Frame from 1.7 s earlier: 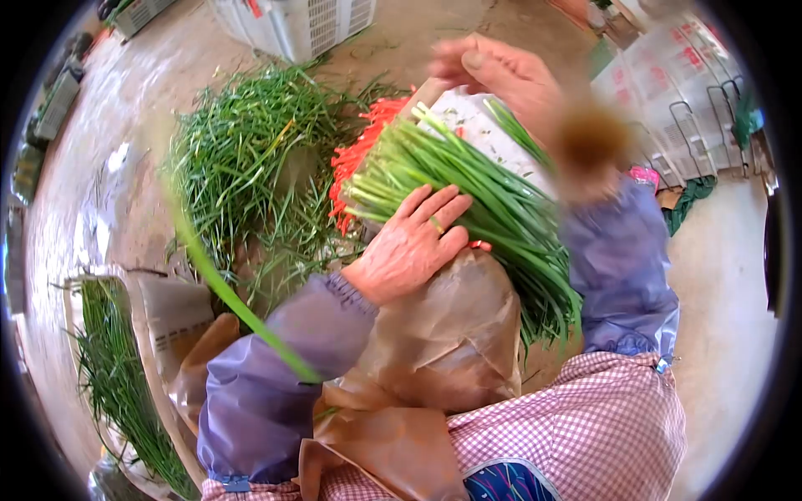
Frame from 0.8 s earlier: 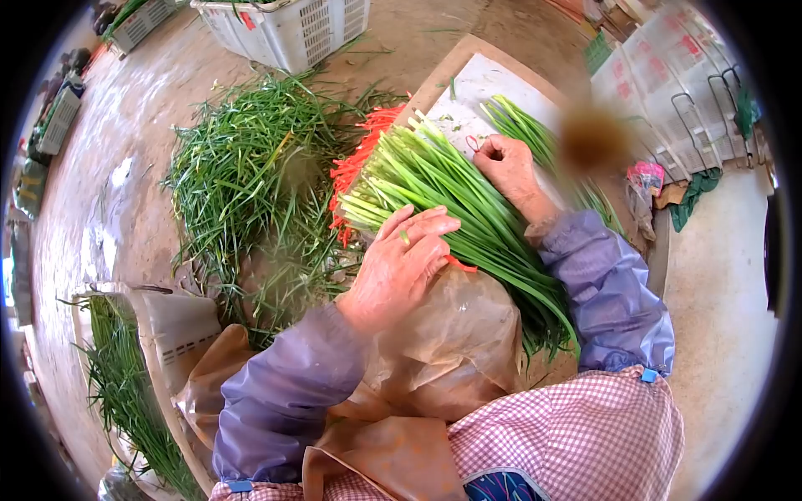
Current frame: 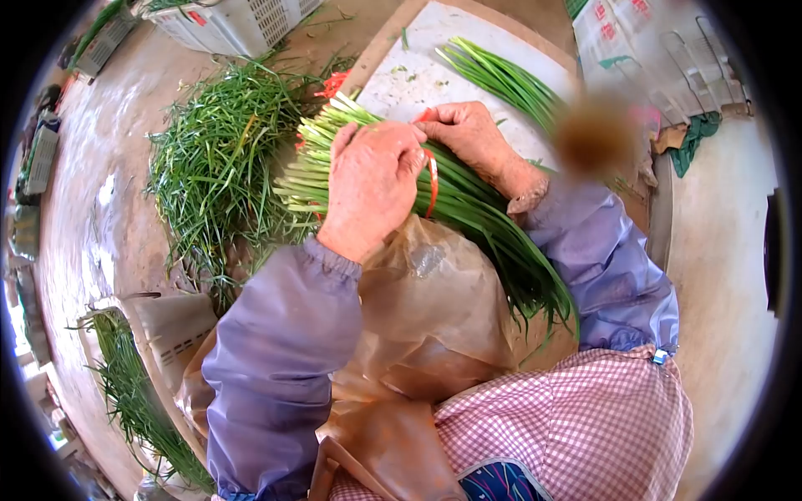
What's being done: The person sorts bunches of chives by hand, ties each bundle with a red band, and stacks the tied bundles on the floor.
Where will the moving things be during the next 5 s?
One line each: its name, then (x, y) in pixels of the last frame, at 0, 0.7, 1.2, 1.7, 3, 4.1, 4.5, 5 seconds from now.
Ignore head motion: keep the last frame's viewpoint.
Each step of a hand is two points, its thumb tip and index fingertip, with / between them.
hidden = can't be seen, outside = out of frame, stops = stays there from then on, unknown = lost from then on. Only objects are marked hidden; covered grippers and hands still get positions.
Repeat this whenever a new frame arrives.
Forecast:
large bunch of green chives: (461, 198) (440, 190) (440, 191) (438, 191) (476, 174) (486, 167) (475, 173) (477, 175)
red tie band: (434, 179) (387, 165) (382, 167) (376, 168) (463, 103) (410, 177) (399, 196) (407, 224)
left hand: (414, 151)/(414, 146) (415, 100)/(408, 118) (421, 118)/(407, 131) (425, 129)/(405, 141) (432, 167)/(428, 149) (393, 206)/(424, 114) (396, 211)/(424, 119) (404, 222)/(411, 140)
right hand: (418, 129)/(412, 135) (420, 121)/(415, 127) (420, 120)/(418, 126) (421, 121)/(420, 129) (476, 63)/(481, 73) (414, 233)/(415, 244) (387, 253)/(390, 252) (406, 249)/(393, 240)

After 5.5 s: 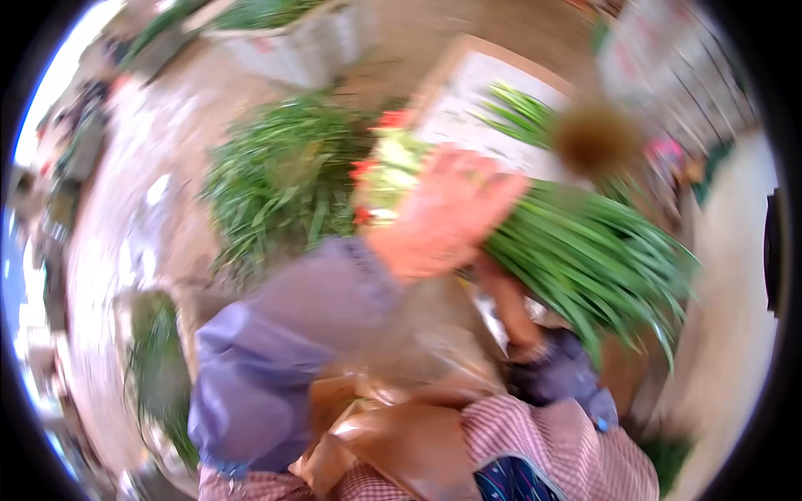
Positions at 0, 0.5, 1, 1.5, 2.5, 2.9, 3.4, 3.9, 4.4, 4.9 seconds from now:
large bunch of green chives: (539, 232) (537, 129) (510, 127) (510, 193) (452, 189) (456, 180) (462, 180) stops
red tie band: hidden hidden hidden hidden (459, 194) (464, 172) (463, 181) stops
left hand: (489, 228)/(518, 179) (514, 212)/(473, 115) (496, 236)/(495, 112) (478, 206)/(477, 155) (345, 178)/(358, 157) (364, 191)/(358, 177) (384, 200)/(377, 185) (369, 199)/(370, 192) (378, 190)/(379, 184) (389, 186)/(389, 180)
right hand: (471, 272)/(468, 253) (491, 203)/(483, 189) (514, 176)/(504, 165) (491, 168)/(479, 162) (482, 151)/(465, 162) (483, 132)/(469, 143) (483, 135)/(470, 148) (485, 142)/(471, 154) stops

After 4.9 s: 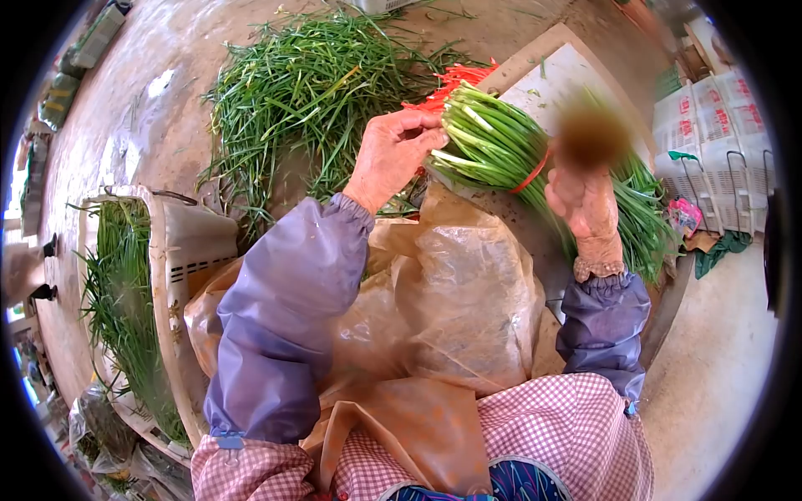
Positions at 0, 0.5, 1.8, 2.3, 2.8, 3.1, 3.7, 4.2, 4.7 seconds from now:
large bunch of green chives: (536, 173) (540, 173) (544, 163) (540, 161) (544, 161) (544, 160) (561, 178) (565, 201) (600, 223)
left hand: (444, 140)/(444, 133) (457, 151)/(454, 136) (463, 157)/(457, 138) (451, 135)/(438, 134) (471, 156)/(467, 143) (461, 149)/(460, 143) (484, 143)/(491, 70) (500, 201)/(534, 127) (511, 195)/(539, 137)
right hand: (574, 141)/(553, 144) (571, 142)/(549, 146) (574, 121)/(555, 125) (572, 125)/(557, 131) (571, 128)/(556, 133) (568, 129)/(553, 136) (560, 143)/(544, 154) (585, 186)/(580, 206) (597, 169)/(586, 192)

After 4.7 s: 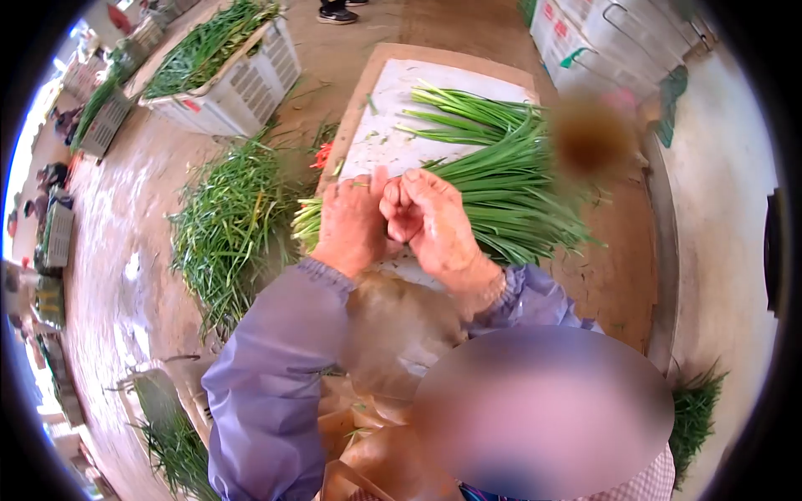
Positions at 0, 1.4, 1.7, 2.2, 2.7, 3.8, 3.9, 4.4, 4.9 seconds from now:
large bunch of green chives: (470, 207) (465, 213) (461, 206) (451, 198) (465, 205) (476, 204) (473, 204) (483, 200) (461, 202)
left hand: (391, 236)/(379, 176) (382, 229)/(387, 180) (379, 225)/(385, 182) (381, 224)/(385, 184) (385, 238)/(386, 182) (389, 238)/(389, 183) (390, 238)/(388, 183) (397, 255)/(390, 192) (360, 226)/(376, 179)
right hand: (407, 178)/(410, 205) (591, 195)/(584, 200) (546, 179)/(543, 187) (540, 183)/(537, 193) (609, 200)/(603, 207) (584, 211)/(580, 215) (599, 221)/(596, 220) (565, 322)/(566, 302) (496, 284)/(509, 259)

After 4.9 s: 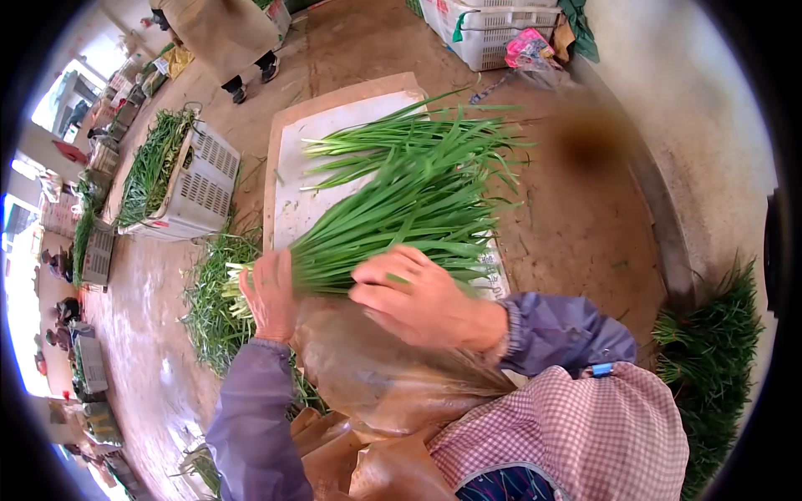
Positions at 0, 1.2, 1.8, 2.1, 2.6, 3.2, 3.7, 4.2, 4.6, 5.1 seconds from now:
large bunch of green chives: (370, 232) (327, 254) (206, 450) (255, 474) (251, 477) (250, 467) (257, 462) (264, 453) (251, 464) (247, 471)
red tie band: hidden hidden (188, 448) (223, 459) (206, 493) (209, 484) (209, 484) (209, 476) (207, 480) (222, 464)
left hand: (296, 286)/(285, 248) (285, 329)/(273, 310) (210, 462)/(184, 420) (220, 479)/(214, 454) outside/(197, 480) (207, 496)/(197, 471) (209, 495)/(199, 472) (208, 489)/(199, 463) (207, 494)/(197, 469) (211, 470)/(202, 461)
right hand: (373, 306)/(360, 285) (306, 304)/(253, 264) (200, 474)/(140, 441) (242, 488)/(196, 444) (306, 412)/(279, 401) (286, 497)/(304, 497) (273, 481)/(276, 482) (277, 452)/(281, 447) (283, 446)/(291, 444) (259, 470)/(223, 442)

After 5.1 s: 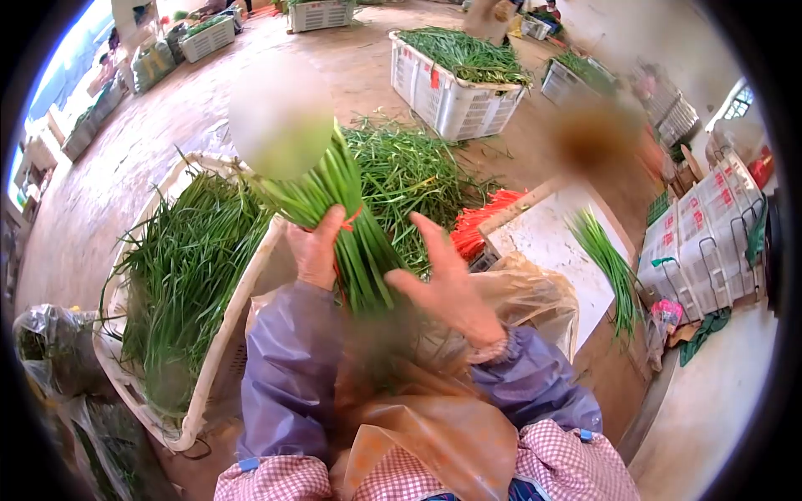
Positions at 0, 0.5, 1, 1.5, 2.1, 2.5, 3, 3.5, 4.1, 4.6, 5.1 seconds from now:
large bunch of green chives: (357, 257) (392, 250) (382, 251) (385, 258) (395, 263) (398, 263) (400, 264) stops
left hand: (336, 207)/(326, 190) (412, 254)/(376, 209) (404, 247)/(362, 216) (407, 252)/(354, 215) (423, 260)/(375, 222) (424, 261)/(374, 223) (422, 267)/(376, 225) (425, 270)/(383, 226) (429, 270)/(391, 229) (426, 268)/(386, 229) (424, 269)/(383, 230)
right hand: (397, 275)/(418, 222) (407, 279)/(426, 242) (376, 259)/(385, 238) (395, 296)/(398, 301) (415, 256)/(423, 247) (422, 241)/(426, 238) (432, 259)/(439, 256) (439, 256)/(438, 248) (513, 198)/(510, 180) (433, 233)/(429, 223) (423, 238)/(430, 226)

